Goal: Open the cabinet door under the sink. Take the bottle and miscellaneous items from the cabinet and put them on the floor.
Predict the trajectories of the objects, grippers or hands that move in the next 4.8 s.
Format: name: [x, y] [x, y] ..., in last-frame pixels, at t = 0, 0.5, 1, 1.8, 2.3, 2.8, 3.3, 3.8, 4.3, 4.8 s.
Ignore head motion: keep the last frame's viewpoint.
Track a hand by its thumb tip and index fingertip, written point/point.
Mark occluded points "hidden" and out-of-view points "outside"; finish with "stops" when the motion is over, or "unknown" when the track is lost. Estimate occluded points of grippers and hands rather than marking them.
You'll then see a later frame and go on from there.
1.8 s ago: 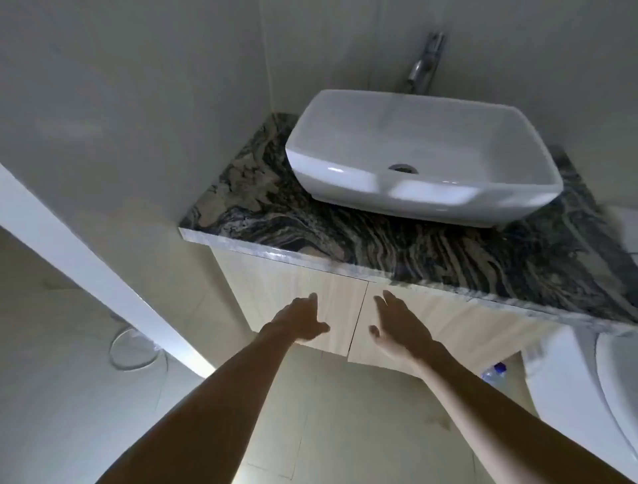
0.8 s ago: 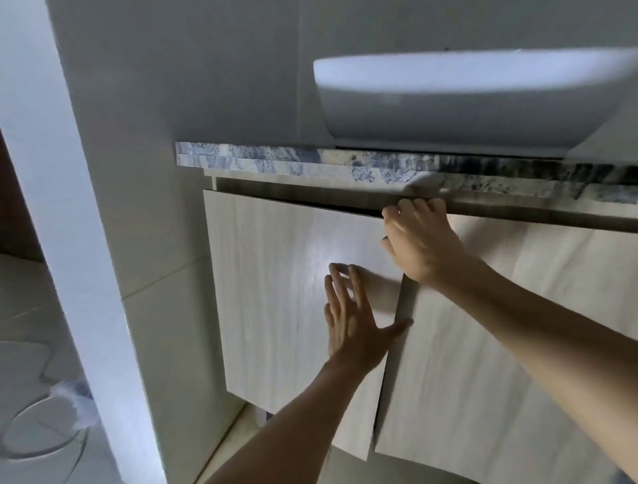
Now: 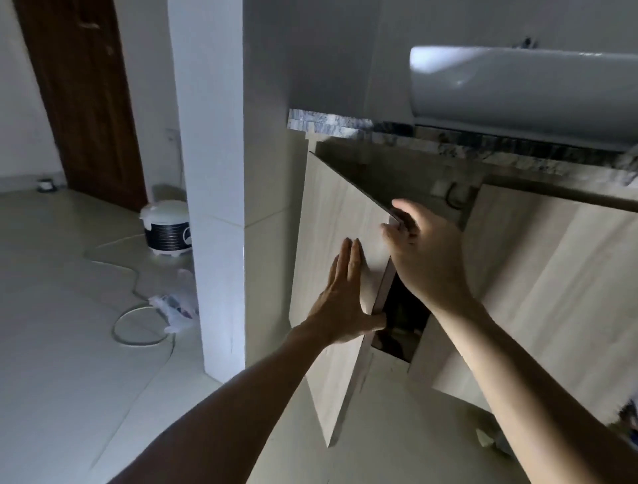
light wood cabinet door: [334, 289] [271, 287] [266, 286] [258, 258] stops
light wood cabinet door: [533, 309] [533, 309] [533, 309] [533, 309] [553, 325] [561, 348] [596, 429] outside outside outside
left hand: [396, 313]/[356, 236] [243, 292]/[246, 259] [248, 249]/[203, 196] [472, 262]/[456, 239] [472, 276]/[462, 267] [495, 314]/[487, 312] outside outside outside [458, 392]/[458, 367]
right hand: [387, 217]/[396, 193] [207, 208]/[233, 185] [252, 224]/[243, 169] [498, 227]/[517, 193] [482, 235]/[519, 192] [524, 239]/[566, 212] outside outside outside [527, 465]/[533, 453]

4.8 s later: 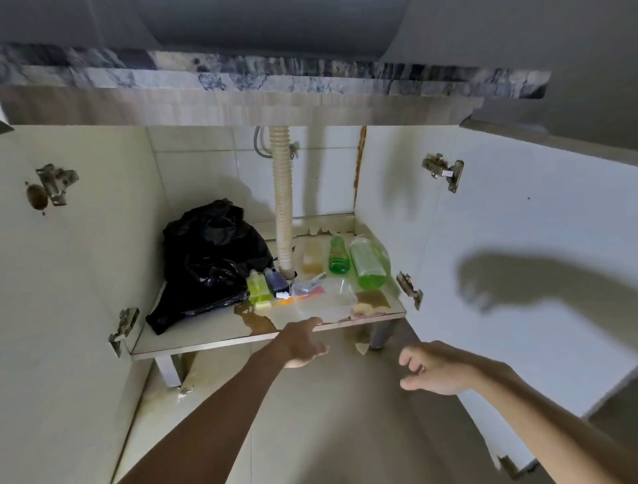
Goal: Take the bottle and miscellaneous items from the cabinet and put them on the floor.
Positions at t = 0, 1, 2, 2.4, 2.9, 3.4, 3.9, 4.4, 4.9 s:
large pump bottle of green liquid: [367, 262] [366, 262] [360, 305] [366, 392] [379, 399] [377, 405] stops
left hand: [330, 346]/[322, 319] [360, 257]/[360, 263] [376, 276]/[353, 285] [385, 396]/[359, 363] [390, 421]/[369, 388] [355, 408]/[339, 380] [317, 287]/[311, 283] [319, 255]/[309, 247] [322, 251]/[317, 253]
right hand: [399, 379]/[398, 361] [357, 261]/[375, 268] [354, 334]/[367, 304] [366, 373]/[374, 360] [376, 409]/[384, 388] [418, 398]/[413, 378] [369, 288]/[369, 278] [338, 259]/[346, 259] [334, 265]/[348, 259]

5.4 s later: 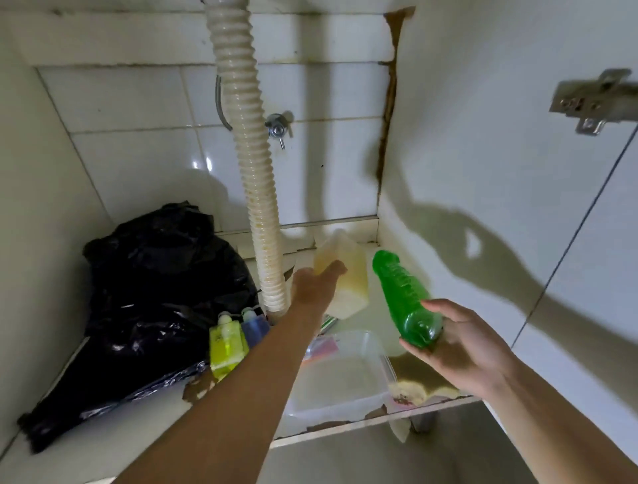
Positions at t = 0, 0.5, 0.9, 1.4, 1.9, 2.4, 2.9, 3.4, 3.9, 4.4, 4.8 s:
green dish soap bottle: [407, 299] outside outside outside outside outside outside stops
pale amber pump bottle: [342, 276] outside outside outside outside outside outside stops
small yellow-green pump bottle: [227, 345] [227, 345] [227, 345] [227, 345] [227, 345] [227, 345] [227, 345] [227, 345] [234, 348] [232, 323] [199, 478]
small blue pump bottle: [255, 327] [255, 327] [255, 327] [255, 327] [255, 327] [255, 327] [255, 327] [255, 327] [253, 327] [291, 328] outside
left hand: [343, 265]/[336, 278] [269, 468]/[279, 449] outside outside outside outside outside [222, 354]/[212, 339] [251, 341]/[216, 320] [238, 329]/[212, 302] outside/[197, 430]
right hand: [419, 307]/[405, 295] outside/[427, 483] outside outside outside outside outside [264, 337]/[269, 335] [246, 342]/[260, 333] [288, 327]/[299, 335] outside

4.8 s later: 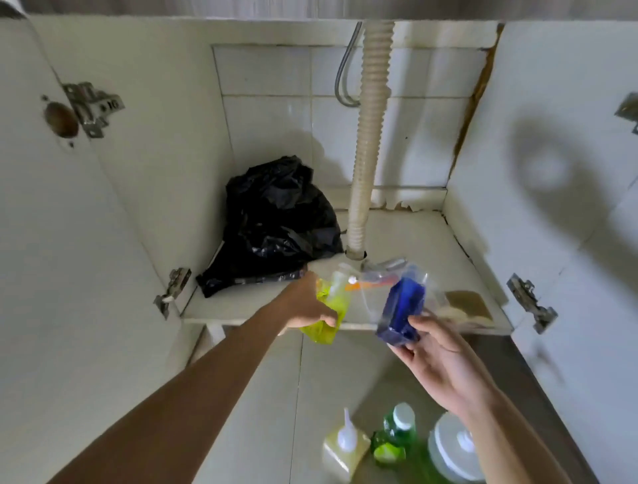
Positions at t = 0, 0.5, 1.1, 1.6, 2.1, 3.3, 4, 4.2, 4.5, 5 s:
small yellow-green pump bottle: [327, 309] [279, 454] [277, 436] [290, 437] stops
small blue pump bottle: [402, 309] [326, 467] [312, 451] [326, 444] [330, 450] stops
clear plastic container: [384, 297] [384, 297] [384, 297] [384, 297] [384, 297] [396, 295] outside outside outside outside
worn brown sponge: [465, 307] [465, 307] [465, 307] [465, 307] [465, 307] [473, 308] outside outside outside outside
left hand: [338, 322]/[323, 289] [298, 468]/[272, 427] [291, 449]/[272, 423] [306, 457]/[279, 416] [261, 407]/[250, 369] [350, 315]/[355, 310] outside outside outside outside
right hand: [410, 325]/[399, 306] outside/[325, 467] [297, 466]/[315, 438] [322, 458]/[333, 438] [337, 431]/[343, 437] [481, 316]/[480, 320] outside outside outside outside

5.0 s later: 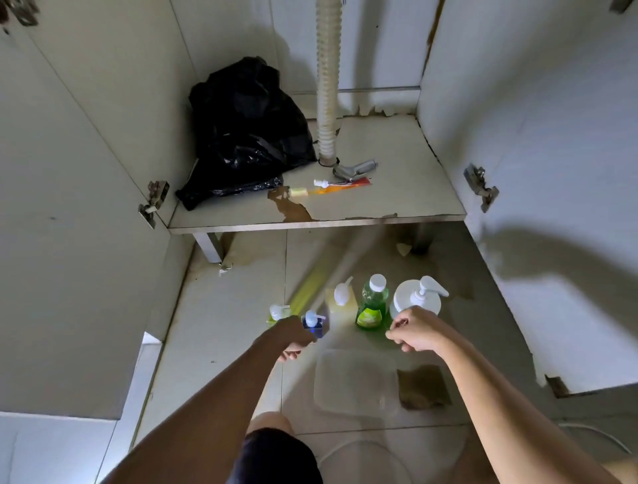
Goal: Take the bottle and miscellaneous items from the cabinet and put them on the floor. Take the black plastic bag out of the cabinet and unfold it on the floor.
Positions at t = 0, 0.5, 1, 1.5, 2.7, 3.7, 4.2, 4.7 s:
toothpaste tube and orange toothbrush: [337, 186] [337, 186] [341, 187] [341, 195] [251, 384] [313, 387] stops
chrome bidet sprayer head: [354, 171] [354, 171] [346, 176] [363, 181] [335, 381] [349, 394] stops
left hand: [315, 337]/[304, 346] [305, 199]/[309, 188] [321, 193]/[326, 185] [313, 196]/[322, 193] [227, 406]/[235, 394] [296, 404]/[296, 385] [254, 276]/[256, 262] [222, 144]/[196, 149]
right hand: [391, 335]/[395, 342] [372, 202]/[367, 203] [362, 177]/[351, 172] [370, 193]/[372, 183] [313, 381]/[331, 371] [342, 380]/[349, 377] [327, 271]/[331, 275] [266, 169]/[267, 133]

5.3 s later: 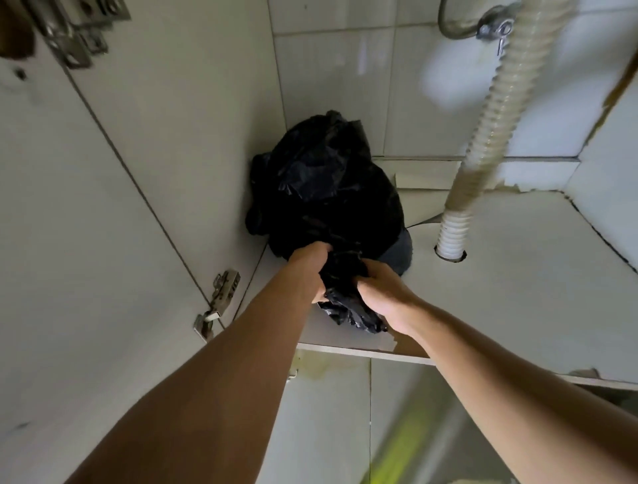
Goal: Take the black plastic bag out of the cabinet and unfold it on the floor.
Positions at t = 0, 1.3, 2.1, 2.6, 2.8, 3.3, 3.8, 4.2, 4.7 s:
black plastic bag: [329, 210] outside outside outside outside outside stops
left hand: [339, 253]/[338, 260] outside outside outside outside outside outside outside outside
right hand: [345, 276]/[336, 270] outside outside outside outside outside outside outside outside

